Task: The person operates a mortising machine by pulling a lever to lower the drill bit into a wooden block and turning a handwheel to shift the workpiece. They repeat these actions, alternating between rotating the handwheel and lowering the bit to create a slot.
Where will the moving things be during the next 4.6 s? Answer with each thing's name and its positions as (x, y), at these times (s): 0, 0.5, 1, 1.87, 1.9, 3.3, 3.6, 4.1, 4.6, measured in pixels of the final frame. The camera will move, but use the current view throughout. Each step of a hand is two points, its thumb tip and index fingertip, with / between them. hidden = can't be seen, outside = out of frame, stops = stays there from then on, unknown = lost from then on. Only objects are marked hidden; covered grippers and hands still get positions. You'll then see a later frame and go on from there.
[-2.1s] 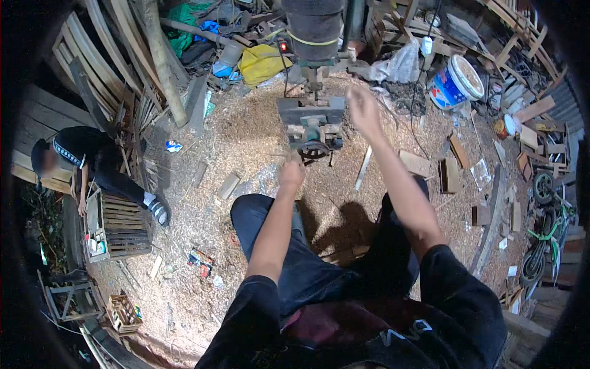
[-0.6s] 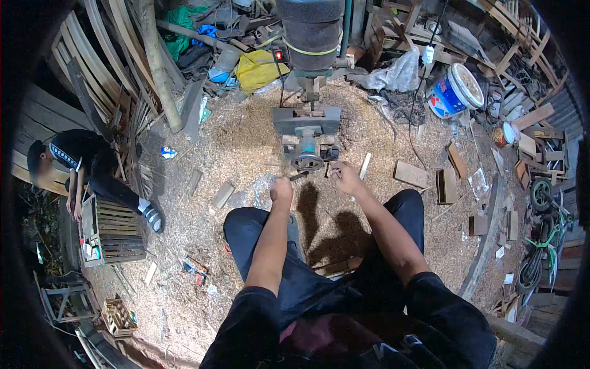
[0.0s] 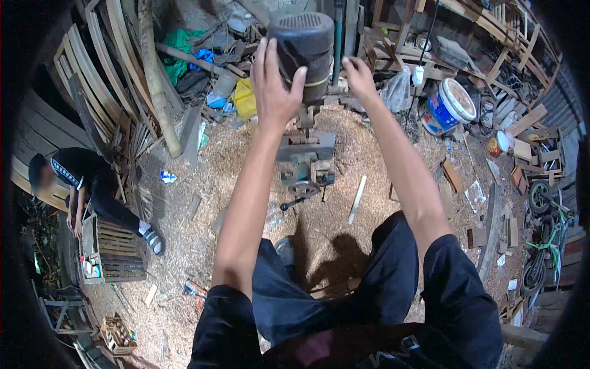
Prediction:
long feed lever with green grip: (338, 37) (339, 16) (350, 49) (357, 85) (356, 84) (345, 116) (344, 118) (350, 55) (340, 47)
grey mortiser motor head with bit: (302, 54) (304, 51) (304, 58) (304, 68) (304, 67) (303, 69) (303, 72) (303, 62) (306, 60)
left hand: (301, 68)/(274, 40) (314, 50)/(298, 26) (306, 70)/(294, 36) (296, 162)/(285, 138) (296, 163)/(285, 138) (300, 181)/(294, 164) (299, 189)/(295, 173) (288, 192)/(282, 179) (286, 208)/(285, 207)
right hand: (343, 58)/(346, 60) outside (356, 0)/(344, 20) (359, 50)/(354, 68) (359, 51)/(354, 69) (344, 135)/(351, 134) (344, 143)/(350, 139) (360, 64)/(357, 60) (314, 194)/(320, 182)

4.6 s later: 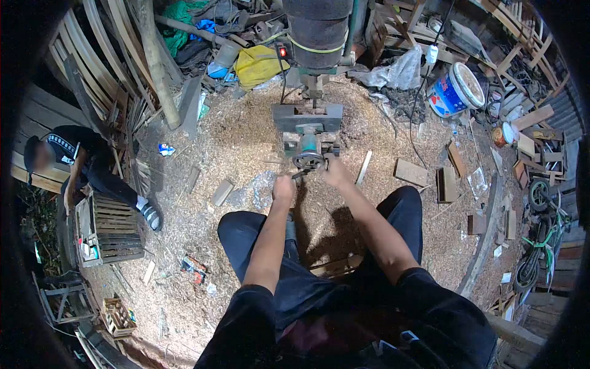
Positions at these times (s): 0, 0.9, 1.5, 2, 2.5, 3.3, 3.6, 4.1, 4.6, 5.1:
long feed lever with green grip: (354, 18) (354, 18) (354, 18) (364, 0) (371, 25) (360, 48) (363, 62) (358, 87) (365, 72) (351, 17)
left hand: (290, 180)/(289, 179) (285, 180)/(283, 177) (318, 23)/outside (328, 11)/outside (320, 63)/(310, 32) (307, 109)/(302, 89) (312, 126)/(308, 108) (309, 141)/(305, 126) (302, 149)/(298, 135) (286, 174)/(281, 168)
right hand: (320, 166)/(326, 154) (319, 166)/(325, 154) (359, 8)/(368, 9) outside outside/(370, 9) (366, 57)/(370, 65) (368, 66)/(371, 83) (359, 104)/(366, 110) (372, 57)/(360, 75) (333, 132)/(335, 131)

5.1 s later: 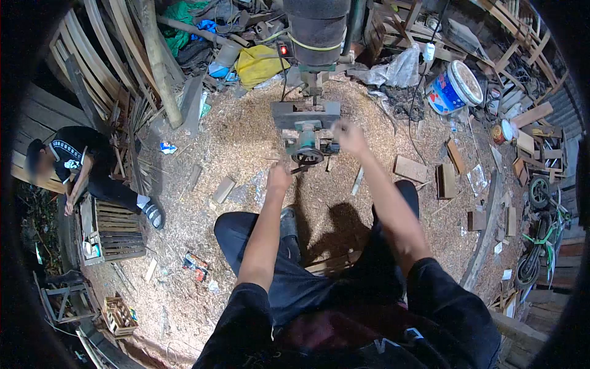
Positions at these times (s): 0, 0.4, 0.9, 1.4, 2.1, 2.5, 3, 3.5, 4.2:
long feed lever with green grip: (353, 18) (353, 18) (353, 18) (353, 18) (364, 11) (373, 54) (356, 44) (356, 65) (354, 81)
left hand: (287, 169)/(282, 163) (279, 178)/(279, 175) (282, 166)/(281, 162) (326, 14)/outside (325, 31)/outside (321, 74)/(309, 44) (307, 83)/(295, 54) (307, 108)/(297, 83) (311, 134)/(303, 113)
right hand: (333, 128)/(335, 127) (316, 162)/(320, 150) (326, 145)/(328, 138) outside outside (392, 32)/(369, 49) (352, 44)/(356, 45) (354, 75)/(361, 73) (349, 92)/(364, 88)

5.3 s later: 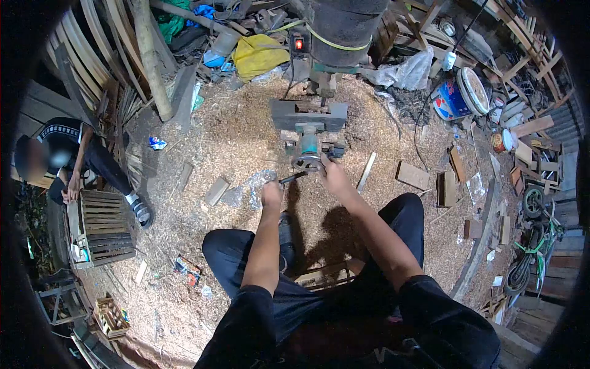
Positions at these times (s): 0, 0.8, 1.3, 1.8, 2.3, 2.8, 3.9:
long feed lever with green grip: hidden hidden outside (407, 9) (421, 70) (388, 63) (392, 82)
grey mortiser motor head with bit: (341, 28) (341, 28) (341, 28) (349, 14) (353, 24) (341, 24) (344, 28)
left hand: (279, 187)/(276, 180) (277, 128)/(276, 123) (376, 3)/outside (367, 28)/outside (335, 126)/(325, 101) (323, 132)/(316, 113) (307, 157)/(304, 143)
right hand: (321, 170)/(322, 153) (355, 115)/(354, 110) outside outside (443, 34)/(425, 66) (399, 80)/(398, 82) (410, 81)/(408, 79)

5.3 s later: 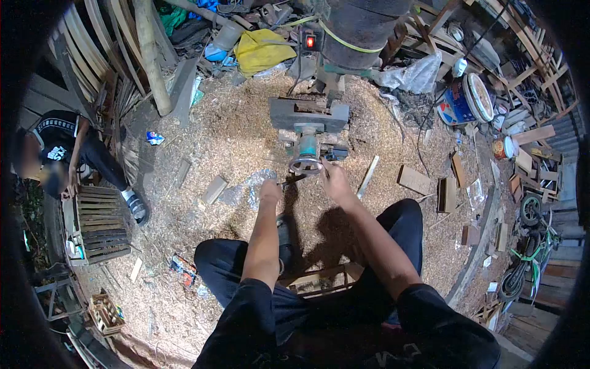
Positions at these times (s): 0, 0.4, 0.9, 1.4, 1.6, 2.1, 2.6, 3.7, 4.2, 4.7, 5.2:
long feed lever with green grip: hidden (399, 16) (399, 16) (416, 10) (429, 49) (411, 53) (394, 81) (431, 31) hidden hidden hidden
grey mortiser motor head with bit: (360, 30) (360, 30) (360, 30) (366, 11) (380, 17) (363, 24) (356, 27) (357, 33) stops
left hand: (277, 185)/(276, 184) (294, 115)/(289, 100) (403, 10)/outside (395, 19)/outside (386, 53)/(393, 4) (352, 131)/(342, 97) (334, 157)/(325, 132) (286, 169)/(282, 155) (290, 200)/(275, 181) (294, 208)/(282, 185) (284, 187)/(283, 189)
right hand: (321, 168)/(322, 159) (364, 109)/(361, 105) outside outside (475, 12)/(450, 26) (421, 31)/(417, 56) (407, 109)/(408, 101) (418, 74)/(417, 66) (319, 179)/(320, 156) (316, 179)/(318, 155) (315, 175)/(317, 154)

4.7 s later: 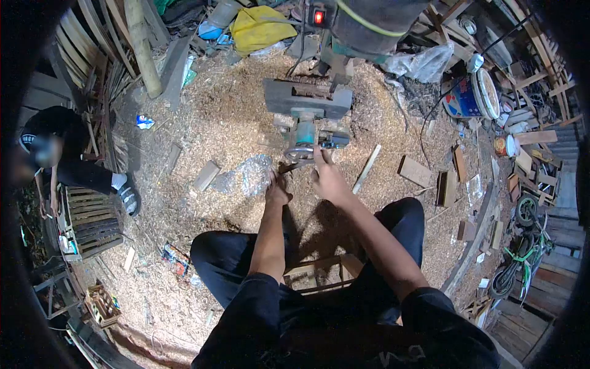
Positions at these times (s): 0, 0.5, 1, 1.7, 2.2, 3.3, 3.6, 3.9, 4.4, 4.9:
long feed lever with green grip: hidden hidden hidden hidden hidden outside (469, 14) (489, 86) (451, 70) (435, 108)
grey mortiser motor head with bit: (373, 20) (373, 20) (373, 20) (373, 20) (373, 20) outside outside (488, 16) (432, 12) (415, 24)
left hand: (290, 198)/(277, 172) (279, 174)/(279, 176) (274, 172)/(274, 174) (279, 167)/(278, 171) (275, 170)/(275, 174) outside outside (401, 56)/(371, 11) (361, 108)/(354, 85) (321, 135)/(318, 122)

